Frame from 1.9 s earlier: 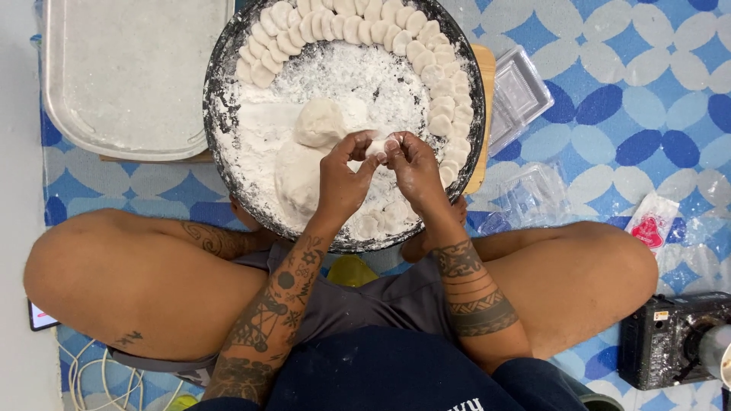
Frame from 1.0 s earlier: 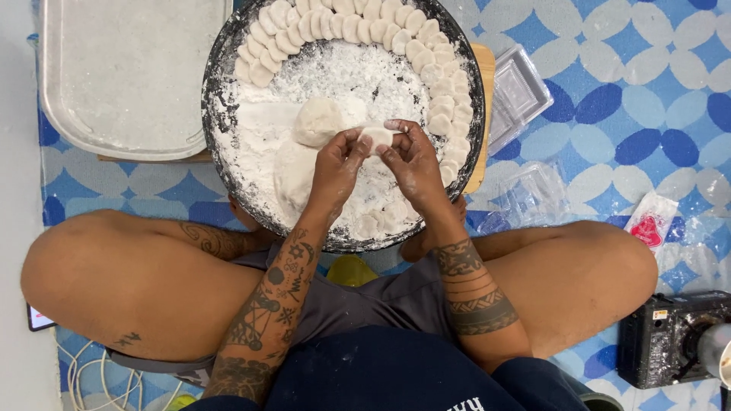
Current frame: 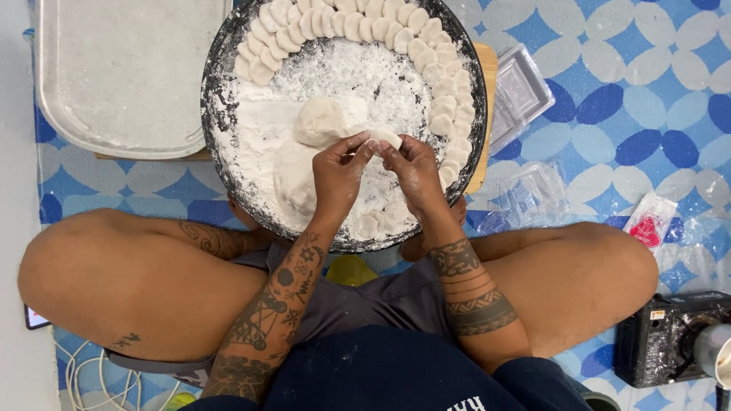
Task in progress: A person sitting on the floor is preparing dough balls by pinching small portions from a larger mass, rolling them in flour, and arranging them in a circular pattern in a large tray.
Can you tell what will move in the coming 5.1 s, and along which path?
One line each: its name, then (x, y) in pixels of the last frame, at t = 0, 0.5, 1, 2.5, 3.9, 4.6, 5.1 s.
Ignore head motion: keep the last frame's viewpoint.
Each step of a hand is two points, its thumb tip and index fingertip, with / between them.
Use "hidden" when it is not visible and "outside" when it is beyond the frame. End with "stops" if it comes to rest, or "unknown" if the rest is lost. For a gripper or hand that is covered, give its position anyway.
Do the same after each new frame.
small white dough piece: (384, 139) (381, 144) (381, 148) (441, 135) stops
small white dough piece: hidden hidden hidden hidden (355, 157) (409, 156) (372, 151)
round lump of dough: (321, 120) (321, 120) (321, 120) (320, 121) (337, 131) (329, 123) (329, 123)
left hand: (376, 143)/(370, 133) (367, 140)/(368, 140) (373, 141)/(369, 143) (315, 143)/(305, 118) (333, 145)/(343, 128) (369, 153)/(372, 124) (371, 168)/(373, 141)
right hand: (381, 144)/(381, 150) (374, 147)/(374, 150) (373, 154)/(377, 159) (336, 145)/(345, 135) (358, 166)/(358, 158) (402, 160)/(415, 151) (376, 155)/(375, 138)

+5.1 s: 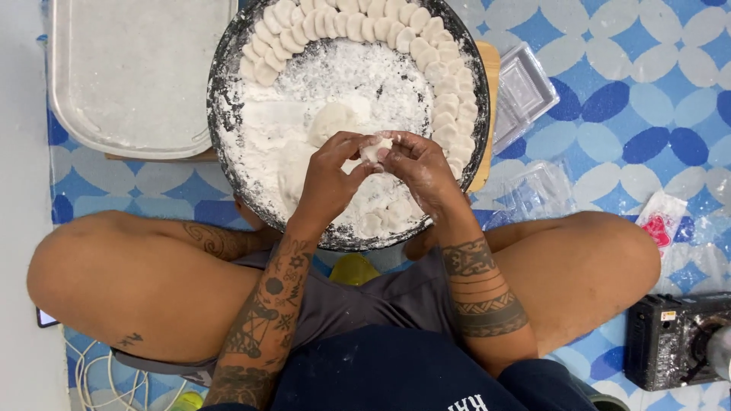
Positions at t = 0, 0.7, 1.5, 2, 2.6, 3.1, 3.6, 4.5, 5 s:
small white dough piece: (376, 148) (356, 138) (356, 122) (364, 133) (382, 147) (376, 132) (381, 137) (382, 139) (378, 133)
left hand: (375, 165)/(377, 139) (362, 136)/(362, 136) (354, 131)/(359, 116) (369, 147)/(350, 115) (377, 143)/(377, 144) (361, 129)/(371, 132) (372, 141)/(372, 128) (378, 143)/(377, 133) (366, 135)/(355, 101)
right hand: (380, 152)/(379, 136) (373, 140)/(371, 134) (385, 123)/(384, 99) (362, 148)/(379, 120) (391, 135)/(385, 144) (373, 141)/(380, 124) (385, 145)/(400, 110) (388, 137)/(386, 135) (393, 126)/(391, 118)

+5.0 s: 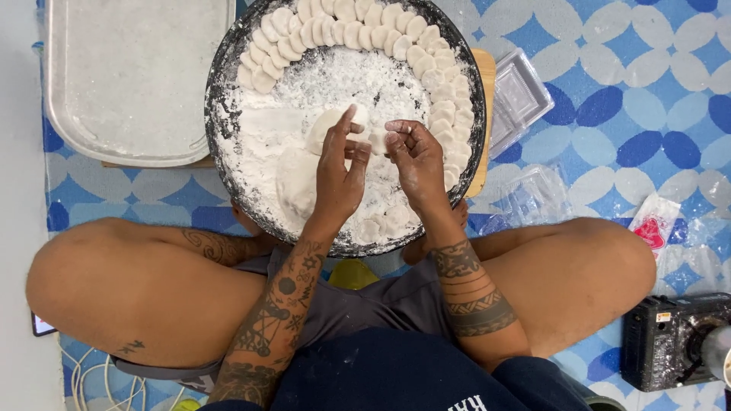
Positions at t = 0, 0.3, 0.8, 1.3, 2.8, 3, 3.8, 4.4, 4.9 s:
left hand: (363, 143)/(353, 110) (373, 148)/(367, 134) (370, 146)/(364, 141) (377, 157)/(368, 140) (388, 155)/(372, 144) (377, 149)/(371, 140) (354, 138)/(346, 121) (375, 152)/(372, 138) (372, 150)/(376, 150)
right hand: (390, 133)/(388, 125) (401, 130)/(390, 127) (369, 145)/(372, 136) (385, 145)/(368, 151) (392, 138)/(389, 138) (389, 143)/(387, 142) (376, 150)/(380, 130) (379, 153)/(386, 123) (372, 147)/(374, 138)

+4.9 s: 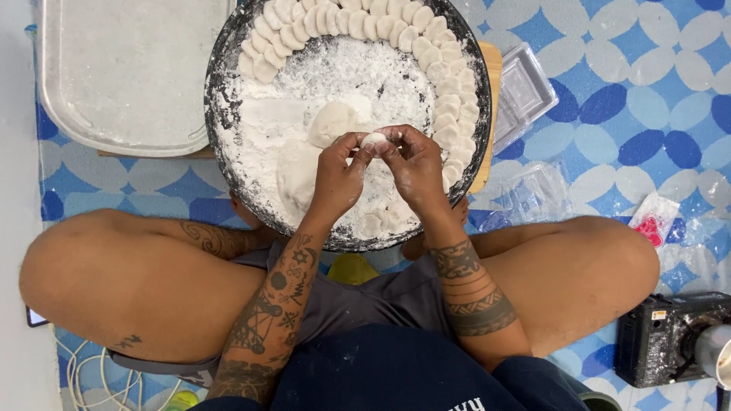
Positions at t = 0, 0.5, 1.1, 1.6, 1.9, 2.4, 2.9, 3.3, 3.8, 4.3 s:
small white dough piece: (375, 142) (377, 138) (378, 140) (374, 138) (368, 144) (361, 140) (370, 138) (376, 137) (365, 147) (360, 149)
left hand: (375, 144)/(380, 144) (373, 138)/(371, 119) (366, 138)/(372, 140) (357, 124)/(359, 122) (349, 126)/(361, 147) (348, 123)/(355, 136) (367, 133)/(368, 136) (355, 130)/(365, 132) (337, 118)/(350, 119) (354, 132)/(353, 128)
right hand: (375, 141)/(378, 132) (388, 130)/(384, 125) (395, 137)/(403, 97) (374, 148)/(386, 104) (377, 151)/(382, 107) (363, 167)/(379, 113) (382, 134)/(369, 120) (386, 139)/(387, 112) (369, 153)/(370, 116) (360, 161)/(362, 122)

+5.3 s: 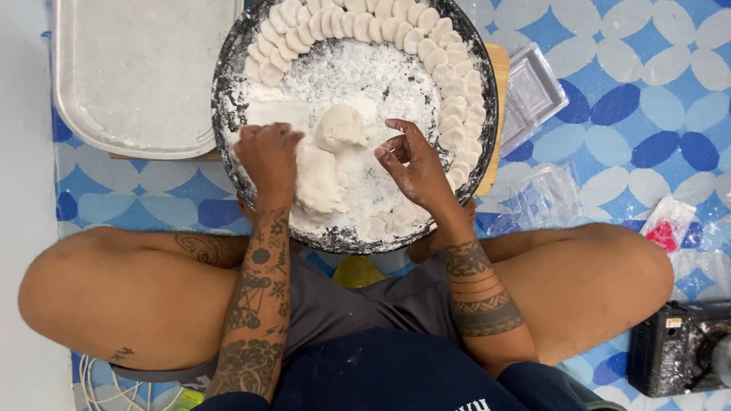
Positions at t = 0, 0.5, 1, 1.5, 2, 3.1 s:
small white dough piece: (260, 143) hidden hidden hidden (379, 151) (429, 144)
left hand: (298, 135)/(287, 132) (283, 132)/(279, 128) (293, 139)/(287, 128) (359, 148)/(345, 132) (370, 147)/(371, 154) (367, 138)/(368, 163)
right hand: (381, 151)/(389, 125) (376, 155)/(380, 131) (375, 155)/(379, 134) (380, 149)/(378, 123) (399, 137)/(384, 120) (435, 143)/(431, 139)

